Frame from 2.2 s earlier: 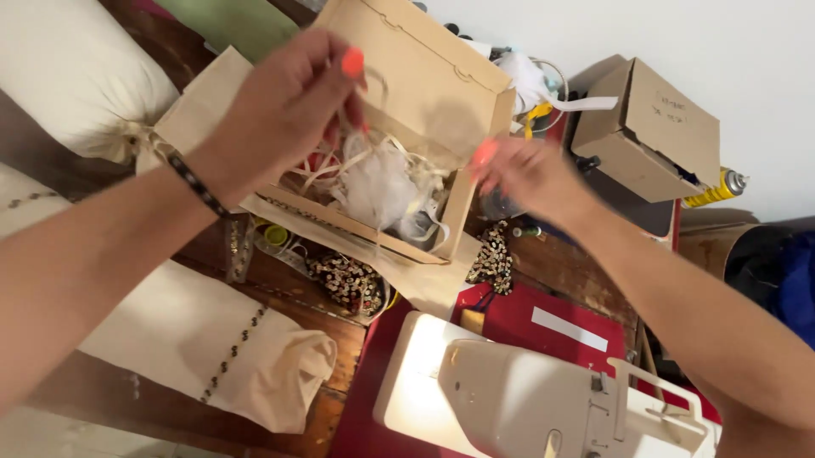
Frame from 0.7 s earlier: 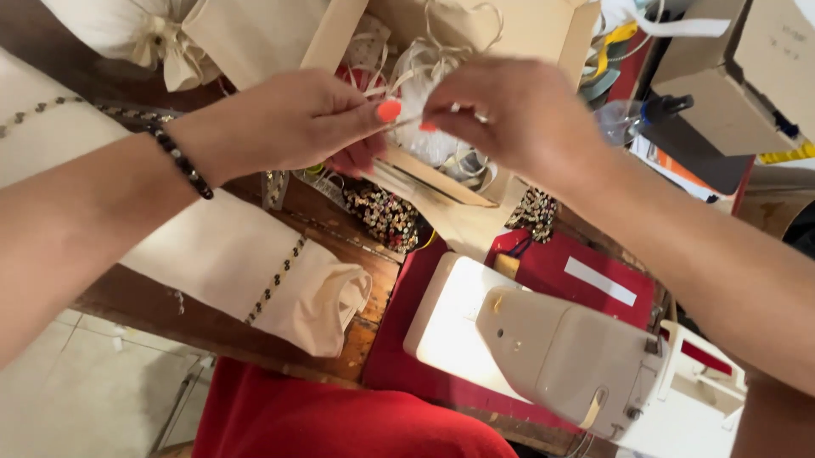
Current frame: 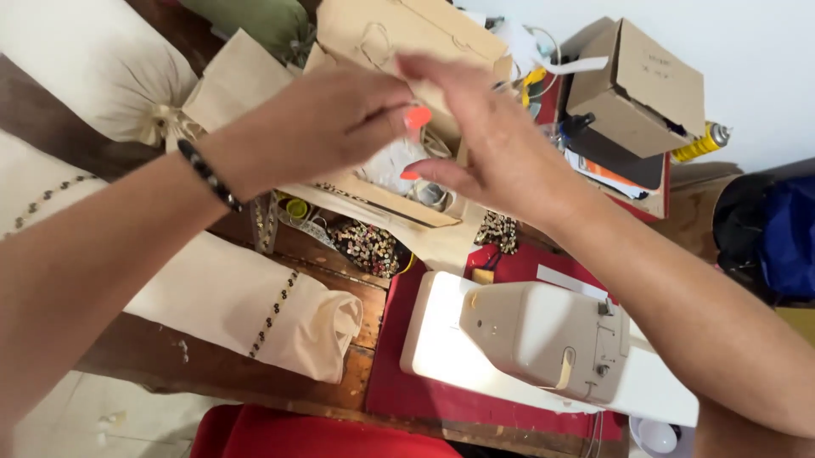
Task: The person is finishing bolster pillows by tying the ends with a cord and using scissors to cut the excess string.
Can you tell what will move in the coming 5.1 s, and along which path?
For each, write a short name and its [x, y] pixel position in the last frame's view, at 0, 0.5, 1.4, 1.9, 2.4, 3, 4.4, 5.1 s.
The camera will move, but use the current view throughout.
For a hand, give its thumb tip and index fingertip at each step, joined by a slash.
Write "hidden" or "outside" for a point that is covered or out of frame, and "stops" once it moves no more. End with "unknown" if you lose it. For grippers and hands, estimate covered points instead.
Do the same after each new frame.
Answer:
metal scissors: hidden hidden [294, 213] [311, 221] [359, 382] [290, 309] [367, 248] [337, 287]
beige cord: [388, 70] [316, 202] [241, 219] [232, 224] [240, 237] [239, 205] [341, 211] [235, 186]
left hand: [406, 118]/[381, 143] [251, 259]/[270, 221] [187, 224]/[200, 236] [166, 249]/[192, 259] [186, 262]/[218, 267] [224, 200]/[217, 235] [327, 220]/[325, 228] [140, 176]/[216, 159]
right hand: [402, 169]/[411, 80] [365, 187]/[359, 189] [278, 222]/[316, 214] [301, 238]/[310, 244] [372, 430]/[333, 417] [310, 390]/[282, 366] [370, 343]/[343, 309] [349, 340]/[351, 324]

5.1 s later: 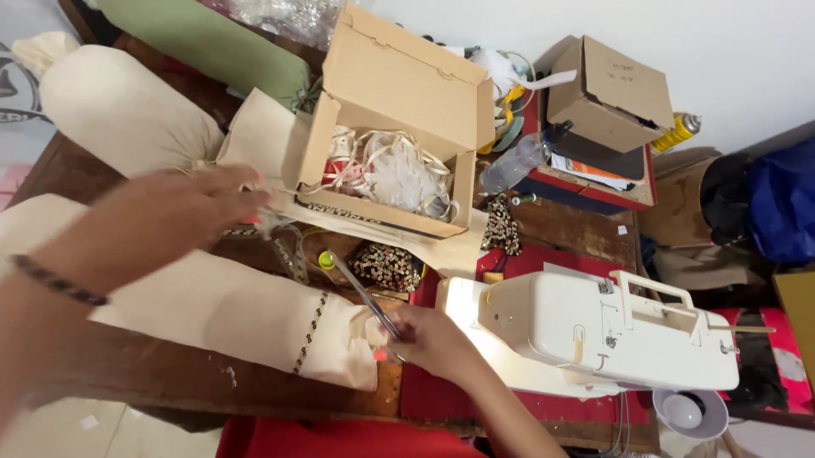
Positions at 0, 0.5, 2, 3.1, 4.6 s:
metal scissors: [369, 303] [315, 272] [315, 272] [315, 272] [354, 251]
open cardboard shoebox of ribbons: [397, 140] [397, 140] [787, 25] [607, 80] hidden
beige cord: [274, 223] [130, 183] hidden [230, 245] [209, 214]
left hand: [200, 224]/[259, 201] [316, 186]/[311, 156] [423, 196]/[476, 67] [228, 230]/[207, 236] [283, 287]/[273, 271]
right hand: [387, 348]/[387, 335] [379, 275]/[374, 251] outside/[792, 42] unknown

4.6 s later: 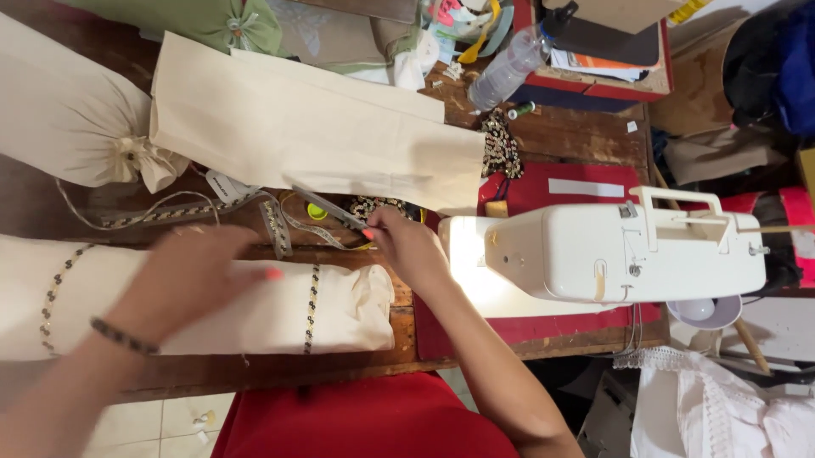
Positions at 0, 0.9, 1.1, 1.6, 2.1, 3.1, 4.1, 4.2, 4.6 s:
cream bolster pillow with beaded trim: [178, 303] [179, 301] [163, 304] [141, 293] [149, 294] [153, 295] [176, 300] stops
metal scissors: [341, 214] [317, 222] stops
left hand: [270, 272]/[255, 255] [383, 356]/[369, 325] [388, 317]/[381, 303] [380, 291]/[380, 293] [385, 310]/[385, 305] [385, 294]/[390, 296] [373, 303]/[369, 312] stops
right hand: [372, 232]/[372, 230] [412, 346]/[400, 334] [398, 322]/[401, 304] [385, 318]/[390, 308] [388, 318]/[388, 312] [389, 318]/[395, 310] [395, 313]/[397, 311] stops

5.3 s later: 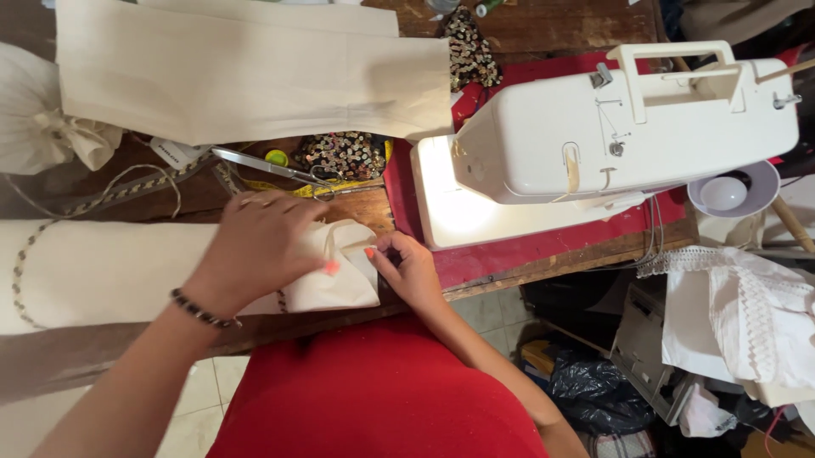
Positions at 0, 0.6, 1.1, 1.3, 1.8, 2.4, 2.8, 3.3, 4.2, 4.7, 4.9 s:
cream bolster pillow with beaded trim: [146, 271] [139, 272] [151, 259] [152, 257] [143, 261] [125, 260] [126, 257] [116, 258] stops
left hand: [331, 260]/[325, 212] [324, 313]/[327, 222] [330, 268]/[346, 229] [333, 261]/[344, 233] [339, 260]/[342, 257] [312, 244]/[317, 227] [311, 252]/[318, 242] [309, 248]/[312, 241] [299, 265]/[308, 241] [297, 257]/[307, 240] [300, 253]/[308, 241]
right hand: [369, 253]/[375, 249] [356, 261]/[359, 262] [371, 267]/[373, 271] [372, 265]/[369, 268] [355, 253]/[346, 224] [346, 242]/[342, 232] [335, 240]/[335, 235] [335, 278]/[331, 261] [331, 266]/[337, 251] [339, 260]/[344, 246] [335, 267]/[337, 255]

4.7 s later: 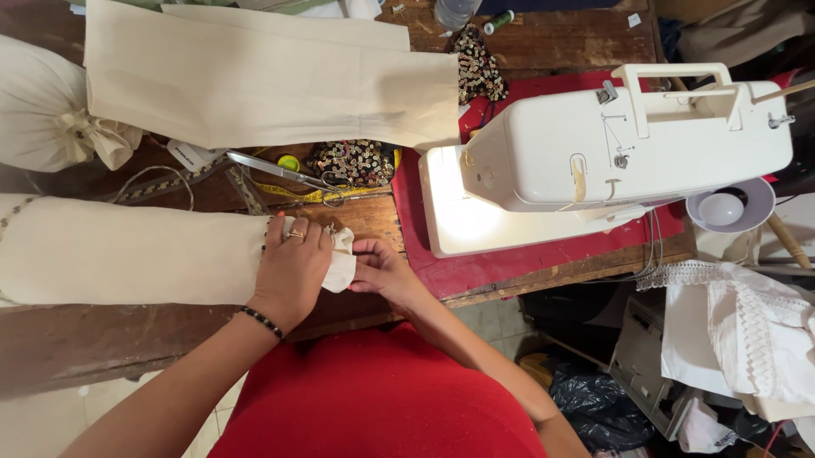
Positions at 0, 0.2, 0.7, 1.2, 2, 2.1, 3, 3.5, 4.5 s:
cream bolster pillow with beaded trim: [127, 254] [131, 255] [129, 258] [126, 280] [97, 282] [97, 278] [166, 273] [186, 293] [213, 317]
beige cord: [153, 168] [153, 168] [153, 168] [153, 168] [291, 222] [331, 229] [354, 304] [364, 291] [354, 255]
loose strip of beaded trim: [192, 176] [192, 176] [192, 176] [192, 176] [193, 187] [210, 183] [261, 187] stops
left hand: [308, 259]/[318, 243] [311, 256]/[319, 244] [313, 268]/[320, 243] [328, 269]/[329, 267] [306, 271]/[310, 268] [307, 273]/[312, 271] [342, 251]/[346, 246] [394, 272]/[366, 235] [367, 251]/[354, 264]
right hand: [348, 264]/[353, 250] [344, 270]/[346, 259] [347, 281]/[347, 265] [356, 243]/[346, 231] [278, 212]/[276, 206] [315, 247]/[312, 225] [360, 304]/[369, 297] [374, 289]/[373, 257] [398, 263]/[390, 260]

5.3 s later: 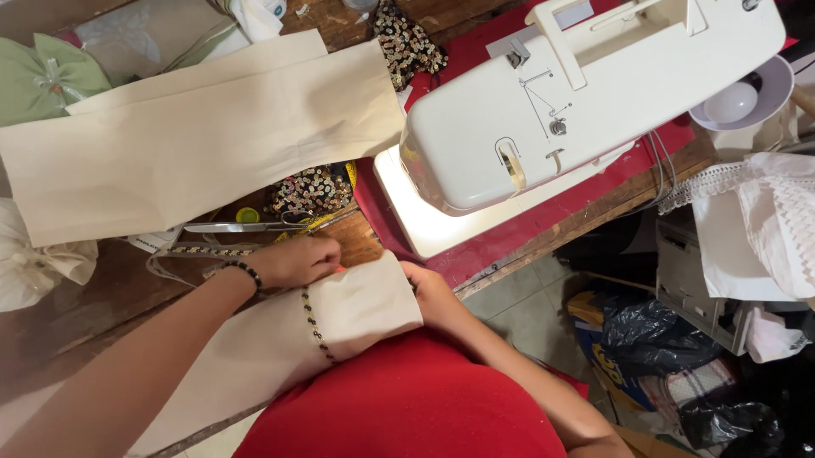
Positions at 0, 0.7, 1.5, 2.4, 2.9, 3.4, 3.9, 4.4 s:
cream bolster pillow with beaded trim: [216, 369] [198, 345] [199, 345] [191, 366] [200, 345] [146, 217] [180, 351] [194, 391]
beige cord: [334, 270] [317, 267] [322, 223] [250, 231] stops
left hand: [341, 267]/[336, 268] [388, 334]/[362, 302] [351, 262]/[336, 274] [346, 330]/[335, 321] [262, 387]/[244, 289] [174, 270]/[158, 182] [277, 389]/[203, 279] [269, 364]/[235, 307]
right hand: [380, 299]/[377, 269] [393, 332]/[391, 312] [398, 301]/[395, 277] [380, 274]/[378, 260] [388, 274]/[383, 268] [380, 237]/[369, 233] [408, 281]/[396, 264] [252, 220]/[245, 214]

